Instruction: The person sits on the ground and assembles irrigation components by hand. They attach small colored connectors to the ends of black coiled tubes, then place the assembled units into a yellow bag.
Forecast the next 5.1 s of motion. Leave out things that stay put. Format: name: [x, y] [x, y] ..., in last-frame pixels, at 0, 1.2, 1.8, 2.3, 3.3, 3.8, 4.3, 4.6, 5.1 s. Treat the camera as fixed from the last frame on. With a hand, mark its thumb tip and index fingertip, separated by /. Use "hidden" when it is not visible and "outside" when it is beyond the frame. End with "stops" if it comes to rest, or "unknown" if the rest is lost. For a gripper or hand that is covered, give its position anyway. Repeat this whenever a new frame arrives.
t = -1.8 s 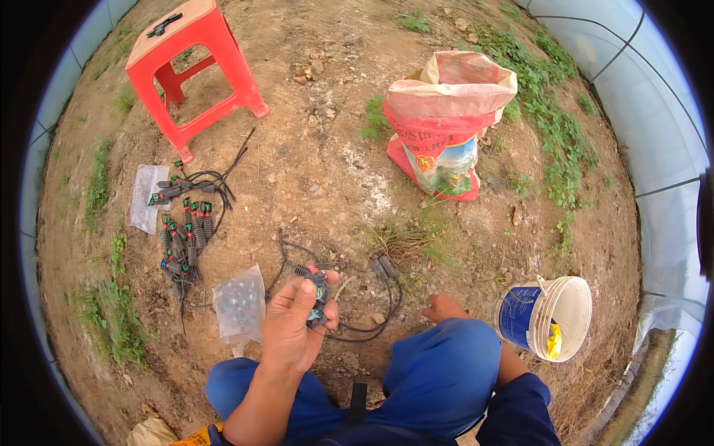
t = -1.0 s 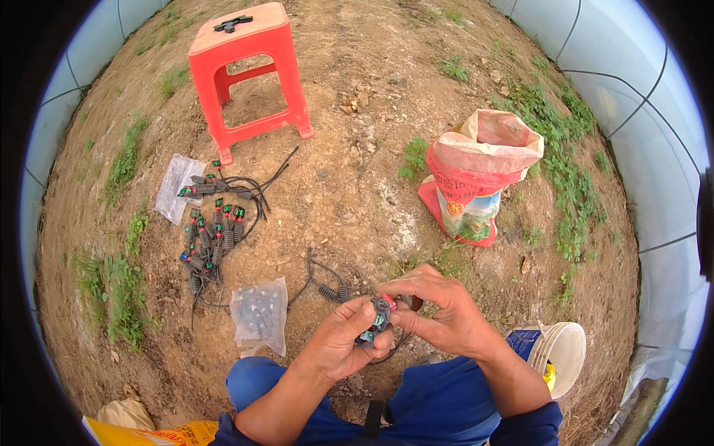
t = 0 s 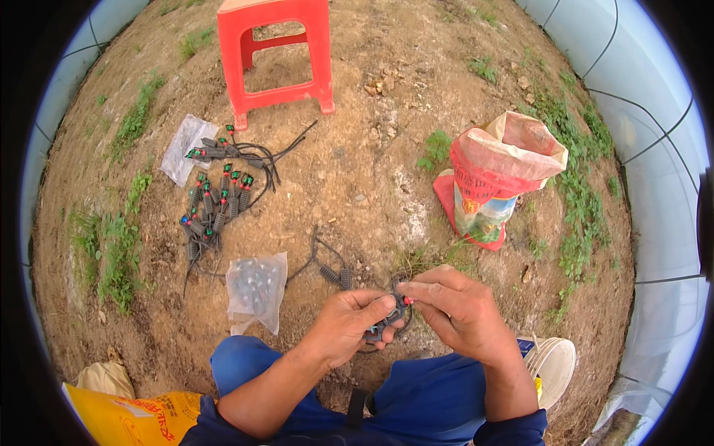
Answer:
black sprinkler head with green insert: [392, 309] [394, 317] [380, 300] [348, 265] [357, 281] [349, 283] [355, 294] [352, 304] [352, 313]
small red and pink nozzle connector: [407, 301] [415, 315] [389, 283] [368, 256] [371, 270] [368, 278] [376, 294] [374, 308] [373, 315]
black tube with ribbed weight: [406, 290] [406, 290] [406, 290] [406, 290] [412, 288] [418, 287] [418, 299] [410, 309] [404, 316]
black sprinkler head with white insert: [374, 332] hidden hidden [340, 302] [337, 314] [337, 315] hidden hidden hidden
left hand: [389, 297]/[398, 306] [406, 317]/[407, 316] [394, 306]/[393, 296] [346, 268]/[351, 264] [339, 275]/[353, 274] [346, 281]/[353, 275] [362, 294]/[365, 290] [362, 302]/[364, 302] [361, 309]/[363, 312]
right hand: [422, 304]/[406, 290] [414, 305]/[415, 306] [404, 291]/[400, 291] [377, 255]/[378, 260] [379, 284]/[388, 276] [404, 302]/[404, 271] [409, 314]/[406, 284] [400, 326]/[399, 297] [394, 330]/[395, 303]

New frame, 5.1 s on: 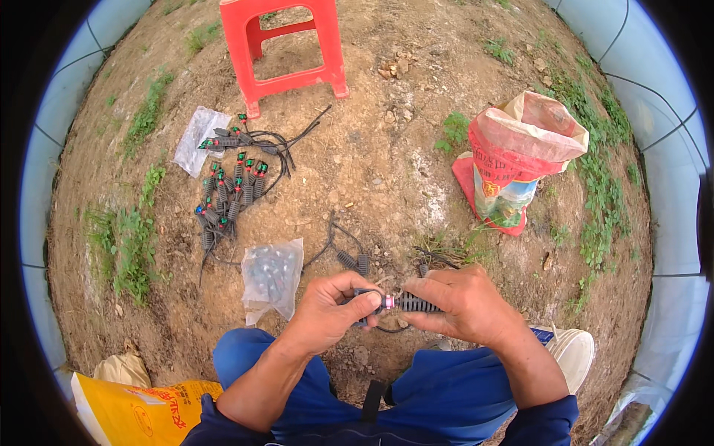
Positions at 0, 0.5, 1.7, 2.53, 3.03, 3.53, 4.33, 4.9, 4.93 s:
black sprinkler head with green insert: [368, 300] [367, 305] [391, 236] [241, 118] stops
small red and pink nozzle connector: [389, 302] [388, 309] [404, 242] [245, 125] stops
black tube with ribbed weight: [421, 303] [420, 309] [428, 250] [264, 121] stops
black sprinkler head with white insert: hidden hidden [339, 284] [305, 255] [389, 271] [407, 270] [394, 275] [398, 269] [398, 269]
small red and white nozzle connector: hidden hidden hidden [310, 253] [396, 269] [424, 267] [446, 254] [452, 239] [452, 239]
left hand: [377, 296]/[379, 299] [378, 304]/[379, 307] [328, 251]/[353, 253] [312, 261]/[311, 239] [385, 272]/[397, 253] [400, 272]/[411, 258] [383, 258]/[398, 271] [391, 259]/[402, 258] [391, 259]/[402, 258]
right hand: [410, 319]/[412, 290] [409, 325]/[414, 299] [413, 261]/[415, 252] [304, 186]/[301, 176] [400, 280]/[392, 259] [427, 271]/[422, 262] [448, 265]/[443, 241] [463, 234]/[440, 229] [463, 233]/[440, 228]

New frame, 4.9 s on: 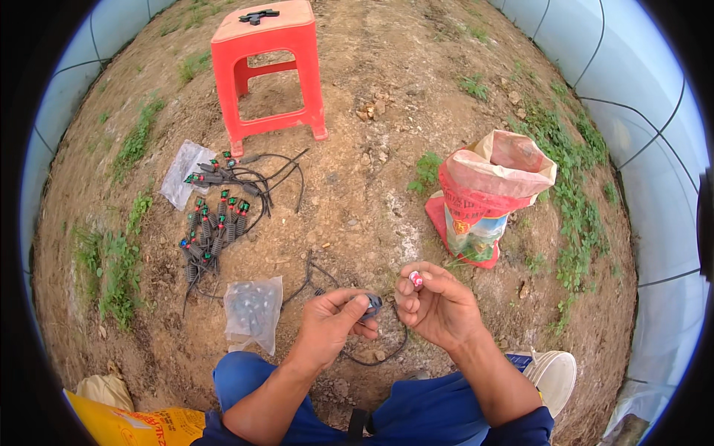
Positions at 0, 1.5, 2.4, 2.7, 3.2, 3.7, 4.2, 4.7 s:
black sprinkler head with white insert: [369, 306] [366, 308] [370, 313] [372, 316] [369, 313] [361, 306] [334, 299] [324, 292]
small red and white nozzle connector: [416, 279] [381, 296] [383, 306] [384, 310] [370, 302] [356, 294] [342, 286] [330, 276]
left hand: [362, 297]/[373, 296] [354, 297]/[372, 299] [360, 299]/[376, 308] [364, 301]/[378, 312] [368, 304]/[376, 303] [367, 309]/[366, 297] [318, 287]/[334, 289] [308, 282]/[326, 288]
right hand: [426, 273]/[405, 269] [384, 304]/[380, 288] [388, 314]/[380, 300] [390, 316]/[382, 305] [381, 307]/[381, 306] [375, 292]/[374, 295] [398, 319]/[411, 309] [395, 316]/[407, 304]

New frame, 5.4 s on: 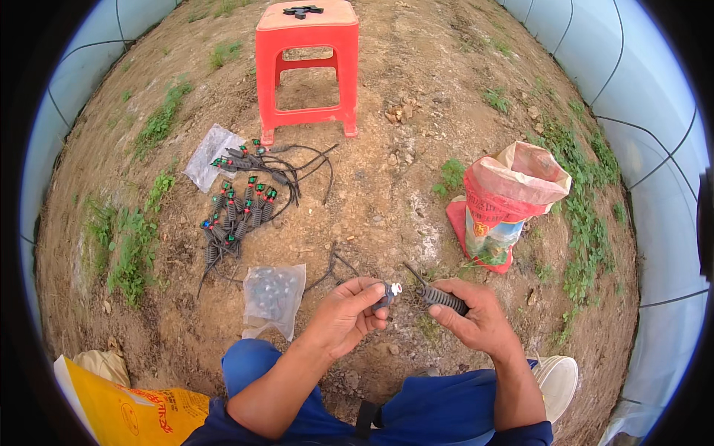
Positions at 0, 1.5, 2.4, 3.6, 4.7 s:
black sprinkler head with white insert: [384, 295] [379, 320] [354, 249] hidden hidden
small red and white nozzle connector: [396, 289] [398, 325] [367, 263] hidden hidden
black tube with ribbed weight: [445, 300] [418, 329] [390, 288] [244, 127] hidden
left hand: [377, 283]/[384, 288] [398, 317]/[397, 318] [371, 270]/[377, 266] [238, 116]/[243, 118] [356, 194]/[351, 195]
right hand: [433, 310]/[436, 291] [404, 341]/[410, 326] [396, 311]/[396, 277] [386, 291]/[390, 281] [514, 409]/[518, 396]

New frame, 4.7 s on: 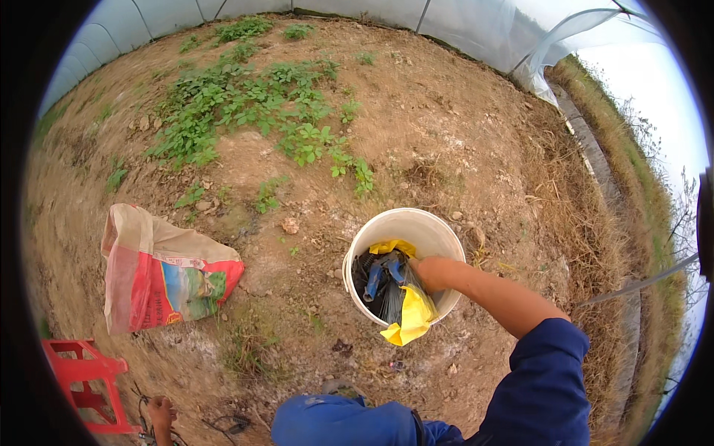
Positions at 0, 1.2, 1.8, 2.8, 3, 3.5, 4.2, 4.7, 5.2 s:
yellow bag wrapped around tools: [406, 299] [406, 299] [392, 291] [376, 235] [372, 235] [368, 235] [357, 250] [360, 256] [360, 256]
left hand: [165, 398]/[167, 399] [193, 409]/[192, 408] [179, 419]/[179, 419] [188, 392]/[188, 391] [190, 383]/[190, 383] [195, 376]/[194, 374] [197, 383]/[196, 382] [209, 410]/[208, 408] [224, 414]/[223, 413]
right hand: [429, 285]/[416, 271] [409, 315]/[375, 300] [401, 308]/[386, 296] [375, 254]/[364, 234] [373, 256]/[364, 234] [370, 256]/[362, 230] [370, 269]/[365, 231] [426, 283]/[422, 281] [438, 278]/[433, 276]

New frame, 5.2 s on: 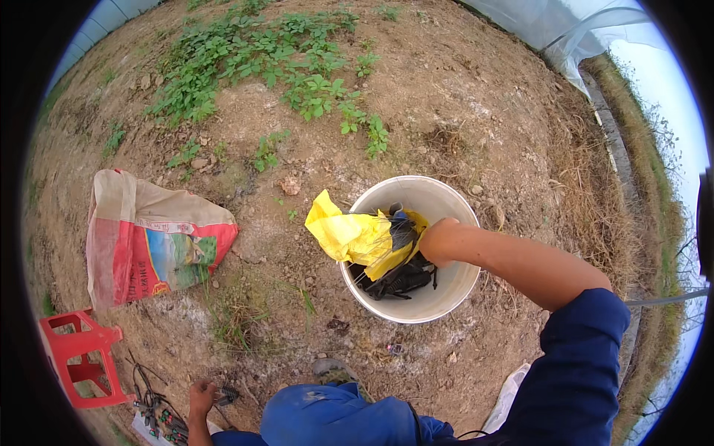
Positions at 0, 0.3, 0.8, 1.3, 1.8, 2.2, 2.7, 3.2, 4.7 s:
thin black tube with end fitting: hidden [445, 269] [439, 259] [430, 252] hidden hidden hidden hidden hidden
bunch of assembled sprinklers with black tubes: [150, 401] [150, 401] [150, 401] [150, 401] [150, 401] [150, 401] [150, 401] [157, 410] [164, 404]
left hand: [213, 386]/[212, 384] [216, 377]/[216, 377] [212, 377]/[215, 377] [202, 386]/[204, 388] outside [192, 434]/[187, 432] [165, 394]/[151, 382] [166, 389]/[158, 381] [146, 367]/[137, 366]
right hand: [449, 261]/[443, 256] [480, 251]/[475, 248] [465, 252]/[465, 250] [470, 250]/[469, 245] [277, 395]/[273, 376] [247, 441]/[244, 430] outside/[260, 438] outside/[260, 439] outside

